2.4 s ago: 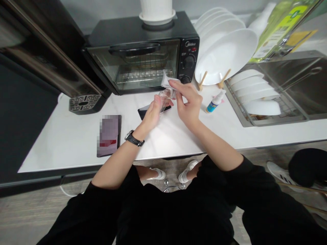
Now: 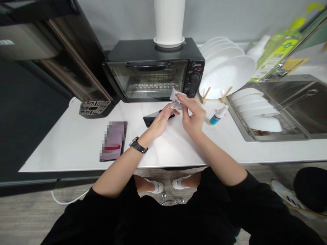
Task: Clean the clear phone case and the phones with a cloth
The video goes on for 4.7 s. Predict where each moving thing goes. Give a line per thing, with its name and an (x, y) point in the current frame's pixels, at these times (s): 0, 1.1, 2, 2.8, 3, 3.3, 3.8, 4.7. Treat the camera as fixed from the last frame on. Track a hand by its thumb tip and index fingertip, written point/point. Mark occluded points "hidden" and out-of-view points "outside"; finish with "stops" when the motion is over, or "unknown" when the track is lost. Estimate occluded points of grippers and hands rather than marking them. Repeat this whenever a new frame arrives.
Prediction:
small gray cleaning cloth: (177, 97) (175, 97) (175, 97) (175, 98) (175, 98) (172, 103) (174, 98) (170, 101)
right hand: (185, 105)/(176, 96) (185, 106)/(175, 96) (186, 106)/(176, 95) (185, 106)/(175, 97) (184, 105)/(176, 96) (181, 113)/(169, 105) (184, 107)/(173, 98) (179, 113)/(169, 103)

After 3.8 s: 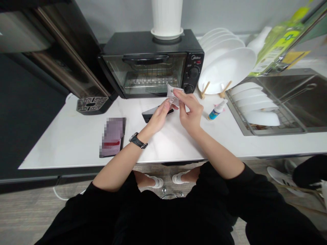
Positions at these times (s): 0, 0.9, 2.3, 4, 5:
clear phone case: (170, 105) (168, 107) (169, 107) (169, 110) (168, 112)
small gray cleaning cloth: (173, 93) (168, 96) (168, 96) (159, 115) (156, 110)
left hand: (165, 102)/(179, 102) (168, 103)/(178, 103) (167, 102)/(178, 101) (169, 104)/(172, 108) unknown
right hand: (183, 102)/(171, 93) (178, 108)/(167, 97) (178, 105)/(167, 96) (170, 120)/(157, 115) (169, 117)/(157, 111)

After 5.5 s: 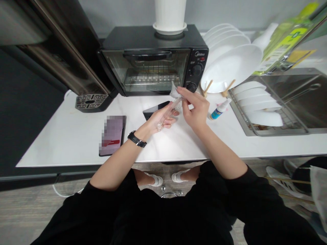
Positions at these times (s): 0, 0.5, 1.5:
small gray cleaning cloth: (175, 92) (165, 100) (159, 108)
right hand: (185, 100)/(174, 92) (178, 108)/(166, 99) (171, 115)/(158, 108)

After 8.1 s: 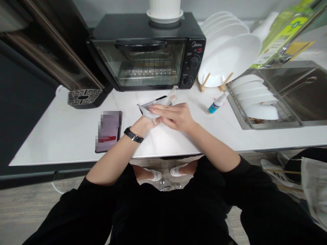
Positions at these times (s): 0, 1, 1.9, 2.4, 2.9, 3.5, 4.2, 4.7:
small gray cleaning cloth: (148, 110) (187, 116) (168, 126) (187, 130) (162, 130) (189, 123) (168, 133) (185, 122)
right hand: (161, 114)/(148, 110) (195, 113)/(189, 109) (169, 129)/(165, 129) (186, 130)/(183, 130) (162, 131)/(159, 131) (188, 123)/(187, 124) (165, 136)/(165, 138) (185, 120)/(184, 122)

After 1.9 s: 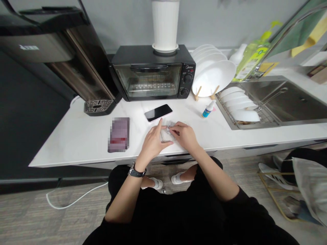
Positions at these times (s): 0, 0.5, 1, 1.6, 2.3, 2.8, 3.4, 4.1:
small gray cleaning cloth: (170, 129) (186, 131) (165, 132) (187, 126) (171, 134) (184, 125) (165, 135) (181, 125)
right hand: (171, 131)/(168, 131) (185, 132)/(183, 131) (165, 133)/(162, 133) (187, 126)/(186, 127) (168, 137)/(168, 139) (184, 124)/(183, 125) (166, 137)/(167, 140) (180, 124)/(180, 126)

